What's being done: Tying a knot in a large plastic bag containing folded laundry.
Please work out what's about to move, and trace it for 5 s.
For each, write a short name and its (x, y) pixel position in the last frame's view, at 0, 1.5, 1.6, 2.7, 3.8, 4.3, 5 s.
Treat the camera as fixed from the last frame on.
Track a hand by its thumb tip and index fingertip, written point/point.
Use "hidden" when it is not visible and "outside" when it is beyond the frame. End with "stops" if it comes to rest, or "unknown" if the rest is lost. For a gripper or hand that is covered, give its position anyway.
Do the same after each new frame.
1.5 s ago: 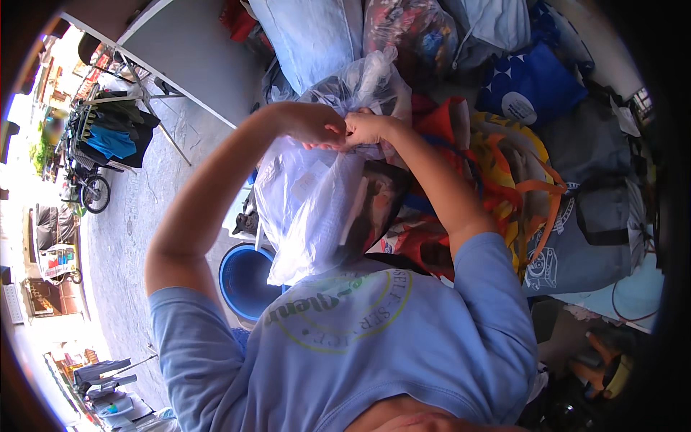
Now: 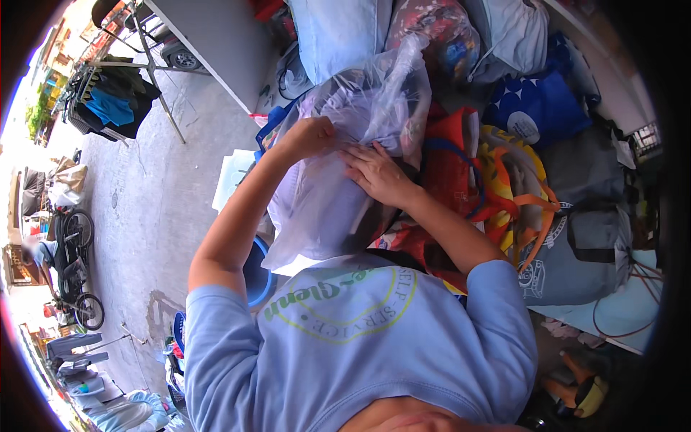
left hand: (335, 142)/(330, 133) (307, 285)/(315, 282) (303, 277)/(313, 273) (288, 238)/(293, 250) (298, 219)/(297, 218) (310, 199)/(313, 199) (300, 225)/(302, 222)
right hand: (349, 171)/(345, 152) (315, 230)/(308, 226) (314, 230)/(308, 227) (302, 238)/(288, 233) (309, 208)/(308, 200) (324, 220)/(327, 218) (314, 209)/(315, 214)

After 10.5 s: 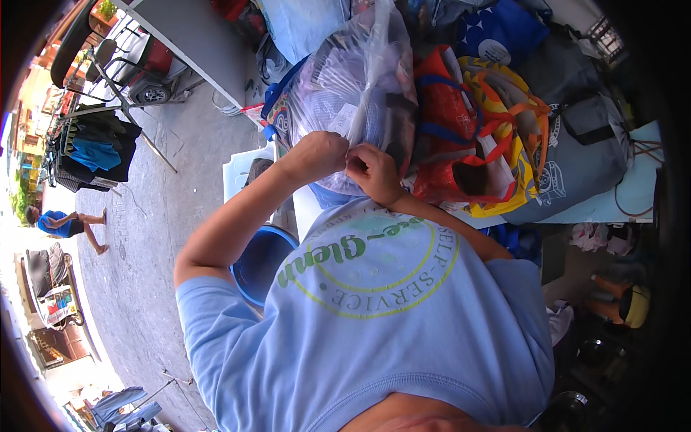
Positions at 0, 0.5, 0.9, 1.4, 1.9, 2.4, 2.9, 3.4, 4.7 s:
left hand: (341, 160)/(336, 159) (338, 157)/(339, 163) (341, 168)/(335, 169) (336, 174)/(332, 169) (332, 165)/(334, 165) (338, 170)/(333, 168) (341, 162)/(337, 160) (338, 155)/(341, 158) (339, 168)/(337, 162)

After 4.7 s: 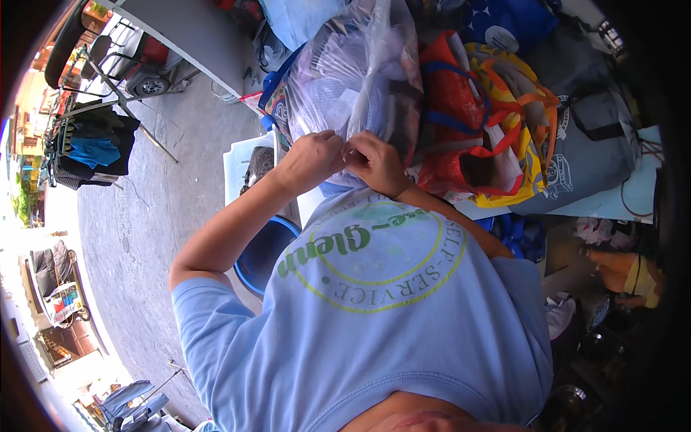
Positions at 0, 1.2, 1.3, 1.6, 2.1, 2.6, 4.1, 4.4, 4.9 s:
left hand: (340, 160)/(339, 154) (346, 161)/(345, 153) (346, 160)/(344, 152) (349, 162)/(347, 148) (349, 154)/(343, 151) (349, 155)/(346, 148) (335, 159)/(350, 136) (318, 165)/(337, 143) (334, 158)/(329, 160)
right hand: (349, 158)/(352, 151) (357, 153)/(357, 147) (357, 152)/(359, 148) (355, 151)/(357, 148) (353, 154)/(352, 145) (358, 155)/(353, 144) (343, 153)/(336, 150) (336, 157)/(335, 156) (351, 170)/(350, 178)

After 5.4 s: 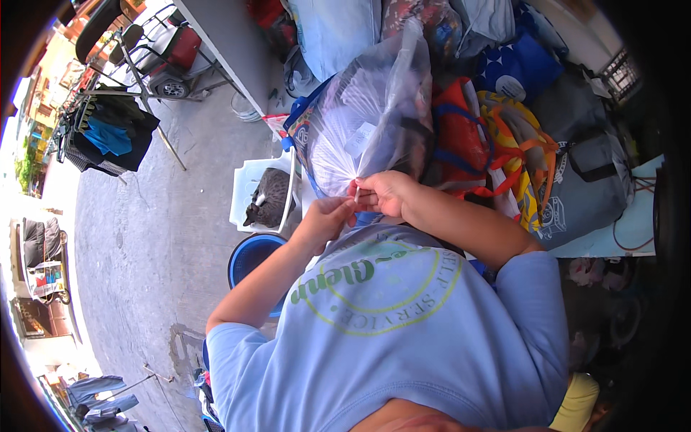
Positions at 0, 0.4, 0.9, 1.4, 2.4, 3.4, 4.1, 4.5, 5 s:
left hand: (353, 201)/(360, 210) (348, 148)/(352, 148) (358, 150)/(357, 152) (350, 195)/(351, 192) (378, 201)/(380, 177) (373, 173)/(375, 168) (364, 170)/(361, 171) (370, 180)/(372, 173) (369, 174)/(372, 171)
right hand: (354, 179)/(349, 185) (379, 179)/(378, 174) (374, 182)/(375, 176) (373, 174)/(369, 170) (373, 176)/(371, 173) (379, 188)/(378, 186) (385, 183)/(381, 175) (383, 181)/(381, 181) (380, 178)/(379, 172)

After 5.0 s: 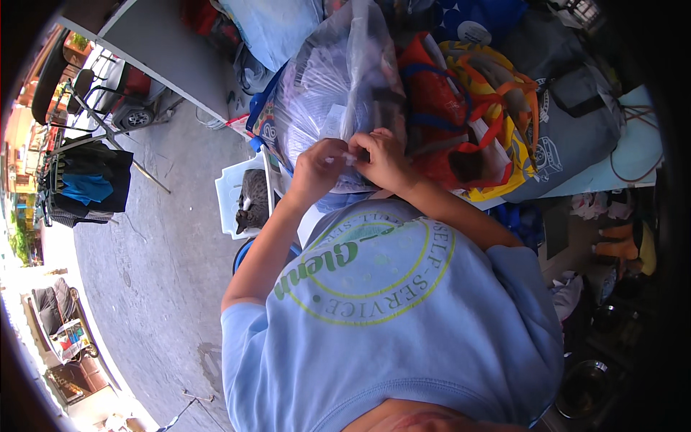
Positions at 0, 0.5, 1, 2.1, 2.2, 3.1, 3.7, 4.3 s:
left hand: (343, 157)/(345, 153) (339, 143)/(337, 139) (340, 162)/(340, 155) (340, 158)/(340, 152) (341, 158)/(341, 152) (346, 158)/(341, 157) (343, 152)/(342, 152) (336, 155)/(335, 151)

